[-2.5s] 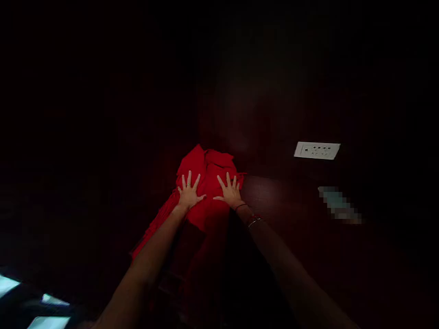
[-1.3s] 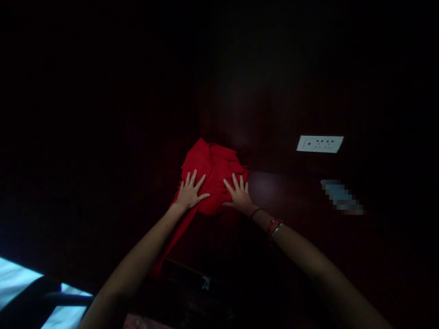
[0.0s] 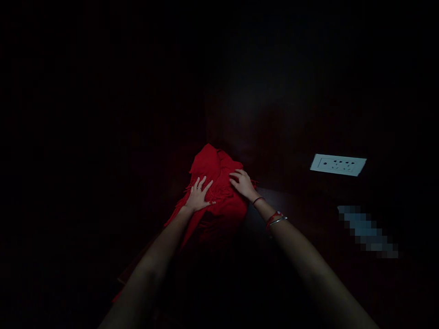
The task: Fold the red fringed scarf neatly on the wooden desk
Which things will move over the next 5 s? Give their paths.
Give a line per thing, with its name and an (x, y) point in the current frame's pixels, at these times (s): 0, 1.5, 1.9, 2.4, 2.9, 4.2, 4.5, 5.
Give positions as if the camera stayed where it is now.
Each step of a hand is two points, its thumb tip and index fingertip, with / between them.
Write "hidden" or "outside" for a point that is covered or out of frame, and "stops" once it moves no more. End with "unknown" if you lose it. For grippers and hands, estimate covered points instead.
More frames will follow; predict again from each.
red fringed scarf: (219, 187) (260, 200) (267, 203) (301, 256) (292, 248) (299, 233) (296, 233) (307, 260)
left hand: (213, 201)/(212, 182) (243, 204)/(239, 188) (240, 210)/(236, 194) (274, 222)/(270, 198) (279, 235)/(279, 232) (270, 229)/(278, 215) (276, 239)/(283, 225) (286, 229)/(283, 227)
right hand: (230, 180)/(229, 174) (318, 212)/(321, 201) (300, 218)/(294, 214) outside (316, 262)/(309, 257) (406, 245)/(399, 228) (335, 255)/(321, 242) (355, 256)/(344, 229)

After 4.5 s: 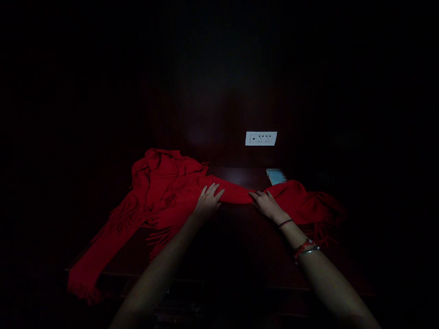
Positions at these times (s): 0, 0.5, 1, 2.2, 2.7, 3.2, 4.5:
red fringed scarf: (232, 194) (235, 208) (234, 206) (249, 168) (240, 189) (240, 173) (222, 188)
left hand: (218, 202)/(223, 191) (220, 192)/(221, 192) (217, 192)/(221, 184) (220, 155)/(216, 154) (218, 173)/(224, 165) (189, 165)/(195, 157) (217, 164)/(215, 172)
right hand: (254, 201)/(249, 195) (256, 197)/(253, 182) (253, 211)/(248, 205) (292, 150)/(294, 147) (255, 160)/(254, 162) (295, 155)/(296, 154) (240, 195)/(234, 180)

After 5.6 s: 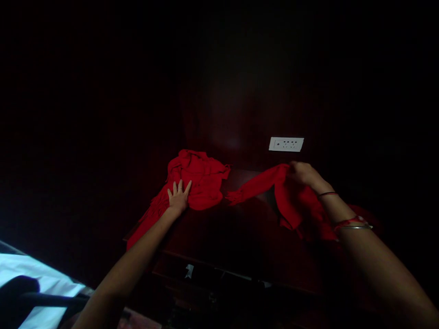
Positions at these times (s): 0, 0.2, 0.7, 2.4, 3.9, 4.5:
red fringed scarf: (254, 186) (240, 195) (240, 195) (248, 199) (275, 207) (261, 202)
left hand: (186, 202)/(191, 182) (194, 218)/(188, 192) (193, 204)/(185, 182) (198, 208)/(196, 186) (232, 190)/(233, 195) (214, 174)/(217, 178)
right hand: (284, 174)/(287, 170) (254, 194)/(253, 177) (201, 202)/(203, 180) (287, 194)/(294, 193) (314, 191)/(313, 190) (300, 191)/(296, 191)

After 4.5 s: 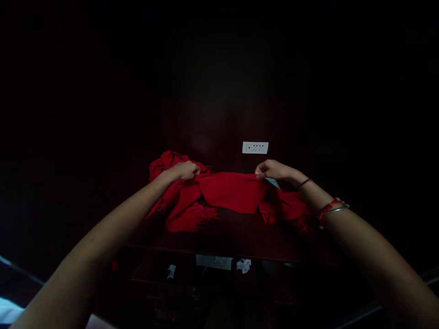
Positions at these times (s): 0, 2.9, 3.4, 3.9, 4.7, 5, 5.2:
red fringed scarf: (230, 190) (227, 195) (223, 185) (193, 178) (196, 198) (192, 195) (191, 196)
left hand: (192, 171)/(195, 175) (243, 169)/(242, 158) (219, 151)/(221, 154) (165, 142)/(167, 146) (189, 181)/(190, 173) (222, 195)/(224, 188) (224, 196)/(226, 195)
right hand: (259, 180)/(256, 181) (253, 143)/(253, 144) (258, 184)/(254, 184) (268, 178)/(266, 178) (252, 195)/(251, 192) stops

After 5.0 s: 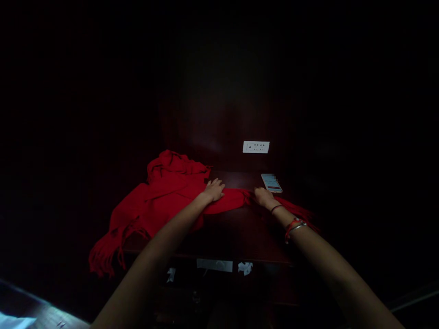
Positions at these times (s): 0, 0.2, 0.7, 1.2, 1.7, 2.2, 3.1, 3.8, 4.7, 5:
red fringed scarf: (192, 196) (192, 198) (205, 197) (209, 196) (211, 193) (215, 182) (216, 177) (220, 193) (231, 156) (228, 201)
left hand: (224, 196)/(225, 189) (225, 197)/(227, 195) (226, 166)/(227, 168) (228, 158)/(230, 160) (224, 151)/(225, 153) (209, 143)/(210, 144) (188, 140)/(190, 141) (214, 149)/(215, 150) (143, 111)/(142, 109) (180, 164)/(184, 162)
right hand: (253, 197)/(253, 194) (254, 195)/(252, 193) (250, 186)/(248, 183) (238, 176)/(236, 180) (240, 182)/(239, 182) (255, 162)/(254, 163) (294, 178)/(292, 174) (246, 185)/(242, 184) (347, 132)/(335, 125) (297, 168)/(292, 166)

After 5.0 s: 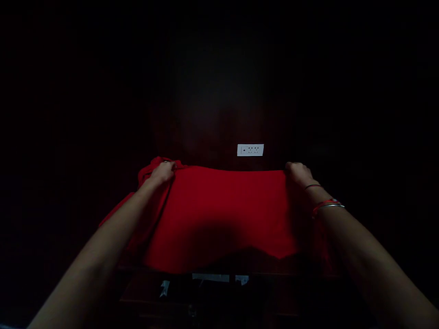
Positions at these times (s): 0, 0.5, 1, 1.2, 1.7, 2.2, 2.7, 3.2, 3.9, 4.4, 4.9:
red fringed scarf: (223, 208) (207, 201) (207, 206) (198, 204) (201, 204) (197, 204) stops
left hand: (171, 171)/(176, 169) (176, 185)/(180, 185) (193, 202)/(191, 197) (229, 217)/(229, 202) (238, 209)/(233, 200) (221, 202)/(224, 195) (236, 207)/(241, 204) (234, 206)/(240, 203) (230, 205)/(235, 204) (235, 208)/(242, 209) (235, 208)/(240, 209)
right hand: (292, 172)/(287, 170) (278, 193)/(271, 191) (276, 210)/(274, 209) (277, 199)/(275, 199) (270, 197)/(268, 198) (273, 204)/(271, 206) (270, 213)/(267, 216) (273, 217)/(268, 213) (285, 211)/(284, 214) (280, 224)/(277, 216) (278, 222)/(277, 222)

